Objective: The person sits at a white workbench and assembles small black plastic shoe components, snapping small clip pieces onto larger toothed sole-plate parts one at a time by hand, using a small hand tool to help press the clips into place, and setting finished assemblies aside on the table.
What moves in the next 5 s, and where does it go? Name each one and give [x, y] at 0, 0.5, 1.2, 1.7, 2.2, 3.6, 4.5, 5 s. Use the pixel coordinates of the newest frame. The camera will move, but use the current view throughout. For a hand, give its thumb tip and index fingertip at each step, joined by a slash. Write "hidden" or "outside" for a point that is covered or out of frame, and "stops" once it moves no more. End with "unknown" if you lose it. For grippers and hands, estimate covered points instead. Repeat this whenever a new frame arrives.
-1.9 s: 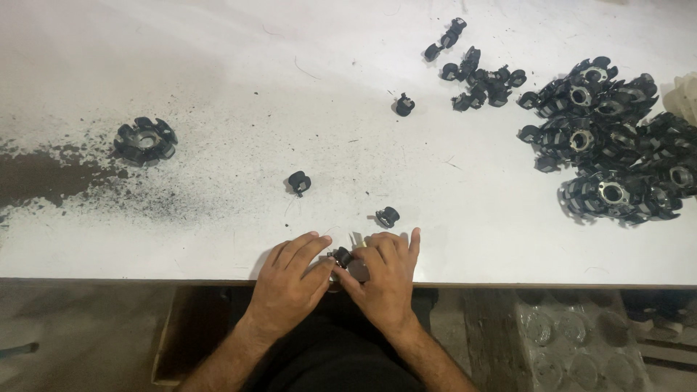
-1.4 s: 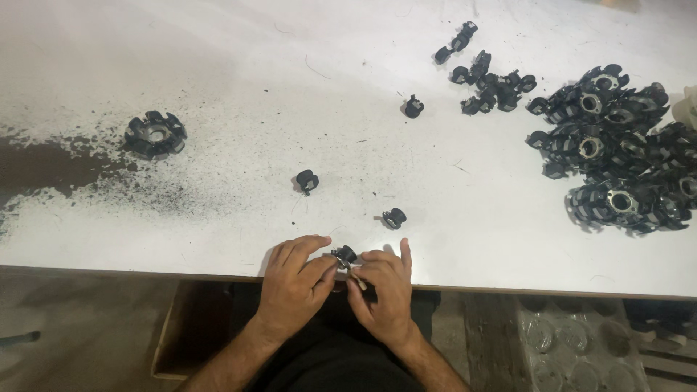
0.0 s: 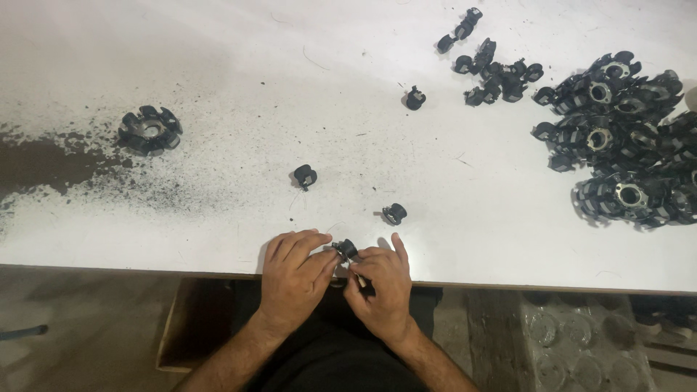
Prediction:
small blade with taped handle: [357, 277] [358, 280] [356, 269] [367, 228] [364, 234] [357, 276] [375, 241] [375, 223]
small black clip piece: [345, 250] [345, 250] [347, 246] [346, 244] [345, 249] [347, 254] [338, 206] [324, 208]
left hand: [336, 259]/[333, 253] [335, 261]/[333, 254] [336, 260]/[337, 248] [333, 255]/[331, 236] [328, 261]/[330, 253] [337, 264]/[329, 260] [327, 246]/[323, 239] [323, 225]/[303, 206]
right hand: [349, 274]/[355, 268] [351, 278]/[355, 274] [354, 269]/[353, 264] [345, 264]/[358, 236] [344, 261]/[356, 244] [353, 279]/[355, 267] [375, 247]/[378, 237] [378, 234]/[374, 228]

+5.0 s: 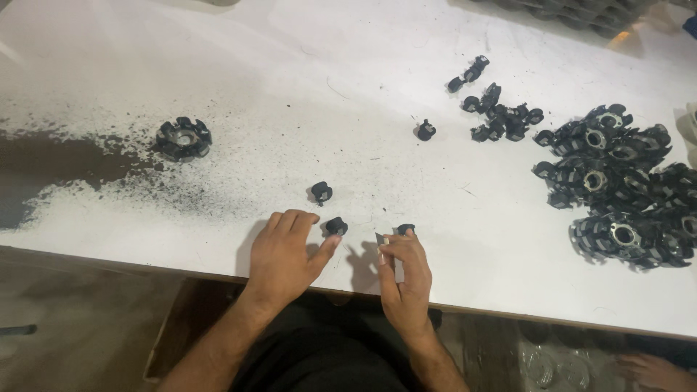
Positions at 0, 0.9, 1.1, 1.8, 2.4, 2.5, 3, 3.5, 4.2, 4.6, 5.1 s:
small blade with taped handle: [382, 244] [382, 256] [388, 255] [372, 300] [395, 269] [429, 260] [386, 248] [382, 257] [373, 295] stops
small black clip piece: [335, 226] [363, 271] [364, 272] [364, 271] [385, 255] [413, 234] stops
small black clip piece: [321, 192] [321, 192] [321, 192] [321, 192] [321, 192] [321, 192] [338, 227] [367, 268] stops
left hand: [333, 242]/[315, 223] [352, 283]/[348, 265] [351, 283]/[347, 273] [353, 284]/[347, 282] [346, 265]/[341, 258] [324, 232]/[311, 220] [333, 235]/[335, 220] [351, 283]/[356, 269] [352, 283]/[353, 273] [358, 288]/[358, 277] [353, 280]/[353, 273]
right hand: [384, 255]/[382, 249] [365, 284]/[371, 266] [376, 280]/[379, 268] [367, 297]/[369, 290] [392, 271]/[397, 264] [428, 266]/[433, 261] [391, 265]/[384, 253] [361, 281]/[373, 265] [367, 295]/[371, 286] stops

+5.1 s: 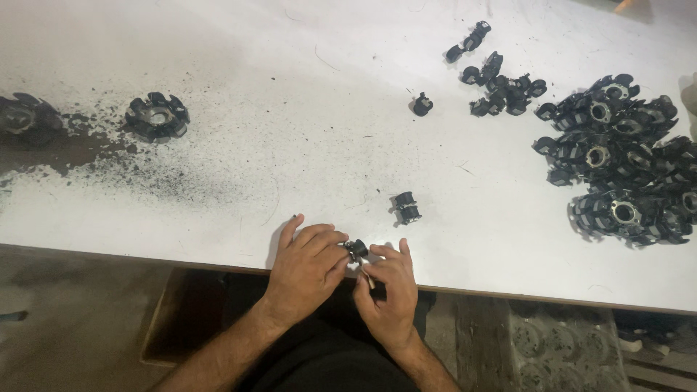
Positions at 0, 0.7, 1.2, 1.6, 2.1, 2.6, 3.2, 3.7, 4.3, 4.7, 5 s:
small blade with taped handle: [368, 279] [367, 278] [369, 261] [376, 232] [372, 238] [368, 241] [367, 288] [369, 284] [465, 248] stops
left hand: [346, 262]/[345, 255] [347, 263]/[348, 255] [341, 265]/[335, 259] [345, 253]/[343, 240] [338, 263]/[339, 254] [338, 260]/[336, 252] [347, 269]/[338, 267] [349, 272]/[341, 269] [418, 241]/[426, 208] [459, 162]/[453, 113] [316, 272]/[320, 223]
right hand: [362, 277]/[366, 270] [362, 275]/[364, 272] [372, 276]/[364, 269] [355, 264]/[367, 242] [351, 267]/[362, 249] [352, 275]/[360, 251] [360, 287]/[365, 278] [365, 283]/[365, 277] [458, 257]/[485, 250] [463, 254]/[494, 253] [461, 254]/[489, 256]

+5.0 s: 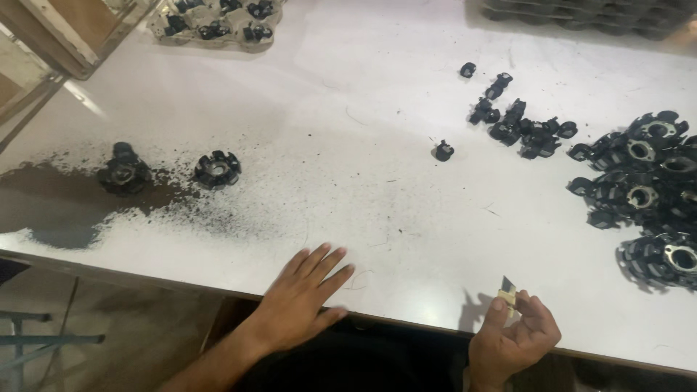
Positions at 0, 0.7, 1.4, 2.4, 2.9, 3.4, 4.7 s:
small blade with taped handle: [507, 294] [503, 288] [489, 284] [496, 289] [452, 302] [396, 305] [391, 314]
black toothed ring with metal center: [218, 169] [218, 169] [288, 225] [357, 276] [378, 294] [381, 292] [370, 285]
left hand: [348, 310]/[354, 263] [252, 192]/[214, 160] [303, 240]/[277, 188] [373, 321]/[359, 257] [376, 342]/[367, 278] [364, 313]/[360, 305] [369, 301]/[369, 292]
right hand: [501, 301]/[533, 305] [497, 297]/[529, 292] [483, 292]/[511, 285] [495, 298]/[517, 289] [453, 310]/[465, 297] [389, 305]/[401, 294] [385, 315]/[393, 304]

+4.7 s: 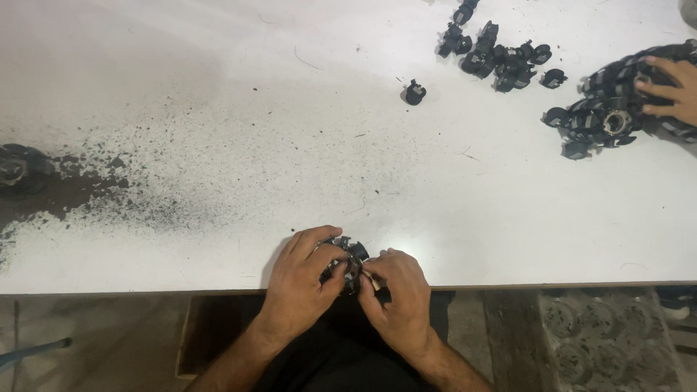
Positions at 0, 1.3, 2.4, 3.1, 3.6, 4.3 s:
small blade with taped handle: [368, 275] [369, 275] [366, 268] [367, 268] [368, 268] [379, 261]
left hand: [343, 266]/[341, 257] [345, 263]/[339, 259] [340, 261]/[339, 250] [348, 258]/[342, 253] [343, 256]/[338, 256] [331, 246]/[323, 225]
right hand: [362, 276]/[369, 266] [365, 276]/[368, 264] [360, 270]/[366, 260] [360, 267]/[363, 258] [360, 270]/[363, 258] [371, 259]/[377, 251]

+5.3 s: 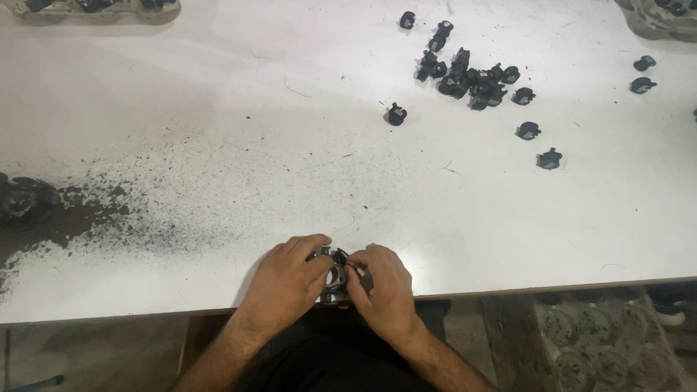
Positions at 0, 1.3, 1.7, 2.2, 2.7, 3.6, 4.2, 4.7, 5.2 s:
small blade with taped handle: [355, 267] [358, 280] [388, 252] [440, 213] [447, 211] [397, 256] [407, 257] [388, 265] [387, 291]
black toothed ring with metal center: [330, 275] [330, 280] [358, 262] [463, 185] stops
black toothed ring with metal center: [23, 201] [23, 201] [23, 201] [16, 203] [163, 220] [316, 256] [375, 254] [362, 275] [357, 284]
small black clip piece: hidden hidden hidden hidden hidden [267, 237] [280, 232] stops
left hand: [324, 277]/[327, 264] [329, 273]/[329, 258] [326, 277]/[324, 269] [40, 201]/outside [76, 190]/[46, 174] [325, 279]/[304, 221] [373, 292]/[372, 248] [365, 277]/[356, 263] [364, 290]/[358, 277]
right hand: [349, 269]/[354, 258] [348, 277]/[350, 270] [382, 253]/[387, 244] [436, 215]/[445, 213] [440, 214]/[448, 210] [397, 262]/[406, 253] [403, 259]/[411, 251] [383, 268]/[393, 256] [379, 295]/[388, 284]

